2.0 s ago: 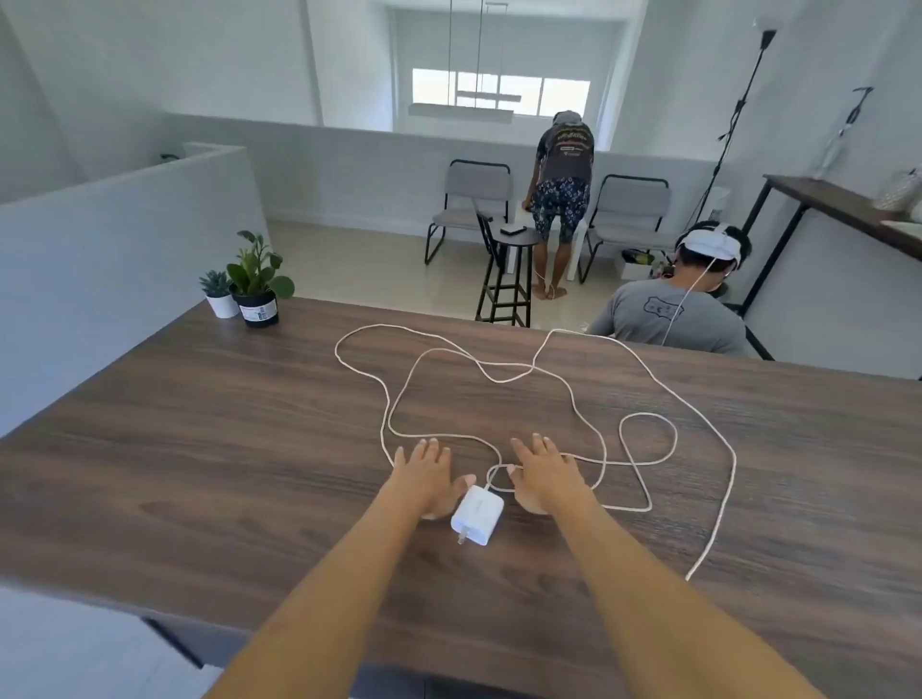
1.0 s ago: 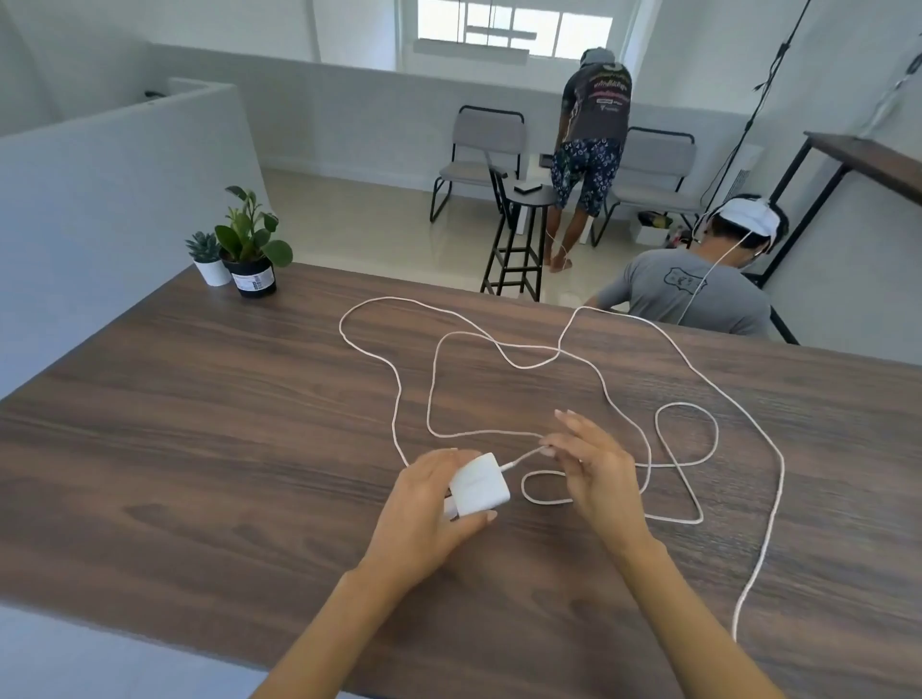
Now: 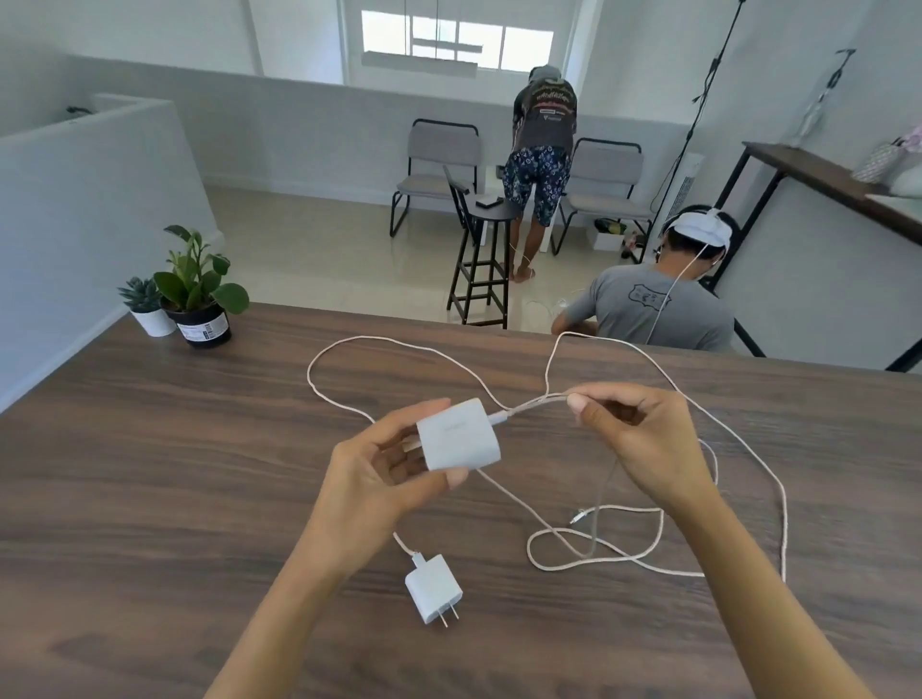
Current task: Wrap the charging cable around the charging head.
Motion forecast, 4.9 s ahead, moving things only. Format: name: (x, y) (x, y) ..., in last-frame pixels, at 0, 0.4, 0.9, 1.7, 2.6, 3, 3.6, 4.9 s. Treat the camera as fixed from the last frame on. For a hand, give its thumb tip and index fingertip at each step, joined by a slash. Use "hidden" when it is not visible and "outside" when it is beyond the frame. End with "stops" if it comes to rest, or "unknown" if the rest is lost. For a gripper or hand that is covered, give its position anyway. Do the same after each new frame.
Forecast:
white charger with attached cable: (458, 437) (420, 373) (452, 403) (491, 424) (518, 468) (496, 405) (469, 408) (433, 354)
left hand: (463, 484)/(454, 409) (422, 408)/(409, 354) (460, 439)/(440, 379) (497, 468)/(474, 402) (508, 511)/(507, 438) (501, 458)/(483, 383) (467, 438)/(456, 382) (448, 384)/(413, 337)
right hand: (568, 400)/(564, 398) (563, 424)/(558, 416) (530, 450)/(518, 458) (522, 456)/(518, 458) (531, 402)/(536, 401) (527, 461)/(522, 456) (559, 474)/(559, 483) (516, 495)/(516, 493)

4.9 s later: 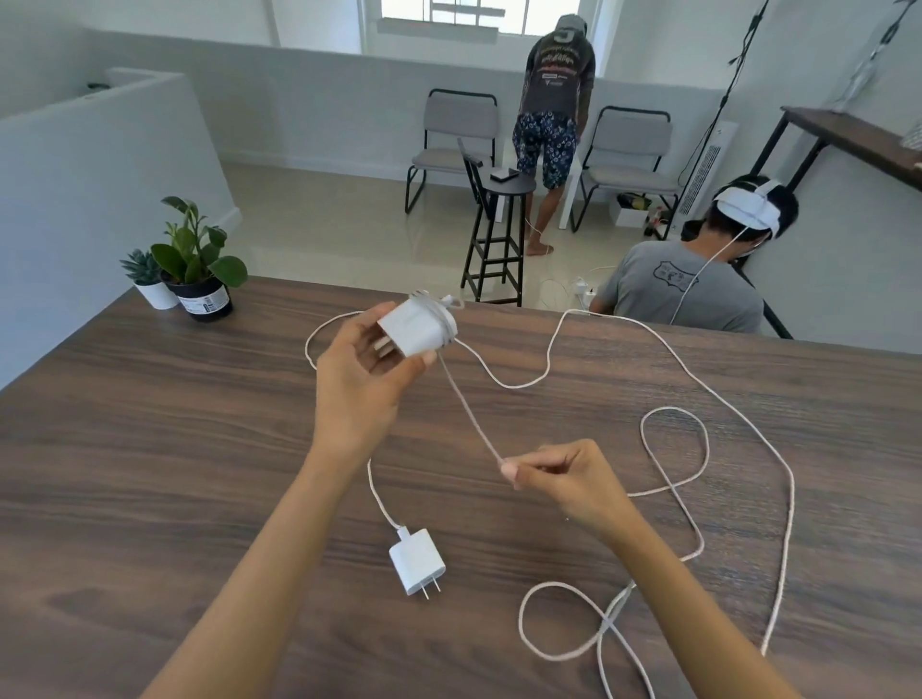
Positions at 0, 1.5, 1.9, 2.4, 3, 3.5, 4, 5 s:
white charger with attached cable: (418, 326) (516, 425) (473, 353) (483, 380) (523, 439) (482, 353) (470, 377) (533, 456)
left hand: (431, 358)/(396, 308) (506, 473)/(504, 393) (479, 396)/(455, 331) (484, 416)/(469, 355) (512, 486)/(513, 404) (482, 392)/(465, 333) (473, 407)/(456, 351) (518, 495)/(516, 419)
right hand: (501, 472)/(502, 470) (551, 431)/(552, 421) (518, 484)/(518, 470) (533, 441)/(528, 433) (550, 373)/(550, 366) (501, 467)/(495, 467) (513, 483)/(507, 476) (535, 411)/(534, 407)

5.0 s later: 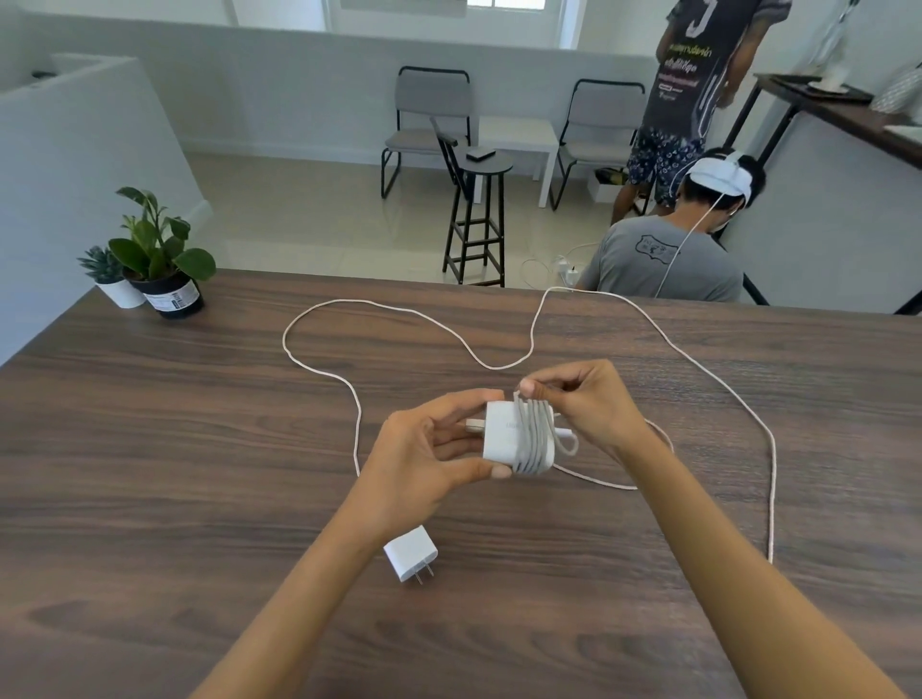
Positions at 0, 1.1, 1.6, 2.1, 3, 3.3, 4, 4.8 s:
white charger with attached cable: (519, 435) (482, 376) (523, 435) (496, 340) (446, 313) (475, 350) (530, 390) (521, 366)
left hand: (505, 475)/(500, 399) (477, 416)/(466, 348) (498, 465)/(506, 394) (492, 376)/(468, 310) (453, 338)/(420, 291) (474, 384)/(455, 325) (512, 425)/(514, 344) (500, 406)/(494, 324)
right hand: (519, 391)/(518, 386) (528, 404)/(518, 394) (522, 351)/(516, 352) (517, 379)/(506, 392) (509, 439)/(504, 439) (554, 403)/(526, 394) (526, 323)/(532, 323) (540, 354)/(536, 348)

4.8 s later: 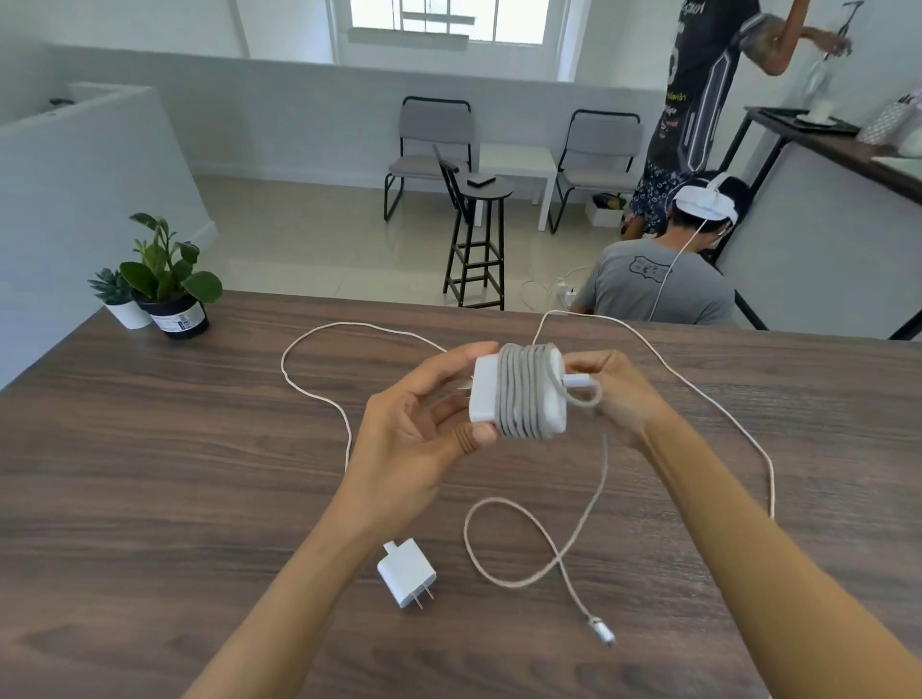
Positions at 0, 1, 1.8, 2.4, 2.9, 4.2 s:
white charger with attached cable: (519, 391) (482, 373) (551, 466) (452, 366) (462, 390) (427, 339)
left hand: (498, 431)/(493, 351) (478, 409)/(460, 344) (525, 506)/(523, 423) (455, 395)/(419, 347) (460, 421)/(430, 372) (420, 367)/(395, 322)
right hand: (538, 379)/(534, 373) (507, 402)/(498, 402) (527, 362)/(533, 359) (479, 461)/(476, 452) (499, 445)/(487, 445) (473, 476)/(469, 465)

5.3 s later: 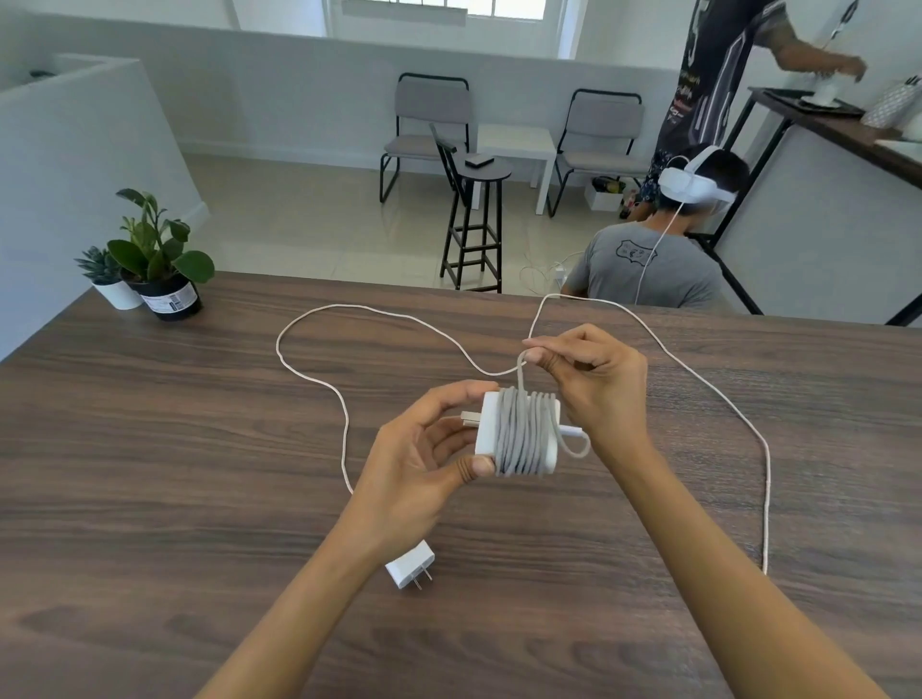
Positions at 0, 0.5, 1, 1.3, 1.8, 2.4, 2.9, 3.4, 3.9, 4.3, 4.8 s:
white charger with attached cable: (519, 432) (427, 327) (457, 370) (488, 413) (491, 424) (477, 413) (498, 453) (507, 486) (484, 484) (488, 487) (495, 491)
left hand: (506, 466)/(491, 395) (420, 352)/(394, 315) (448, 396)/(431, 346) (472, 441)/(468, 383) (482, 440)/(469, 387) (455, 436)/(471, 409) (488, 462)/(491, 431) (499, 487)/(496, 461) (474, 489)/(474, 448) (475, 490)/(475, 452) (482, 491)/(488, 463)
right hand: (527, 350)/(529, 331) (488, 432)/(490, 421) (506, 401)/(499, 406) (516, 361)/(511, 362) (519, 382)/(519, 361) (509, 421)/(508, 403) (532, 459)/(523, 454) (537, 483)/(526, 488) (505, 488)/(499, 471) (519, 475)/(523, 469) (529, 481)/(516, 447)

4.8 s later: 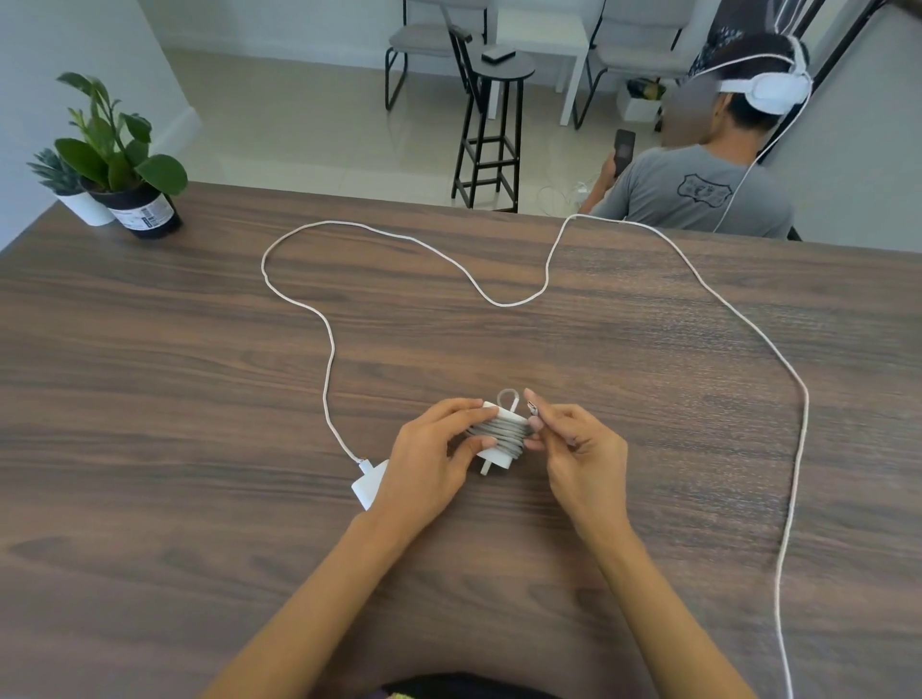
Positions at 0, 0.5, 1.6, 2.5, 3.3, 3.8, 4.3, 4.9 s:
left hand: (487, 435)/(494, 406) (490, 433)/(496, 404) (469, 422)/(479, 416) (470, 430)/(479, 418) (477, 427)/(479, 417) (475, 420)/(481, 421) stops
right hand: (539, 425)/(527, 389) (522, 427)/(513, 408) (507, 424)/(509, 415) (509, 417)/(508, 411) (510, 422)/(510, 414) (508, 429)/(510, 422) (514, 427)/(513, 422) (509, 438)/(510, 424)

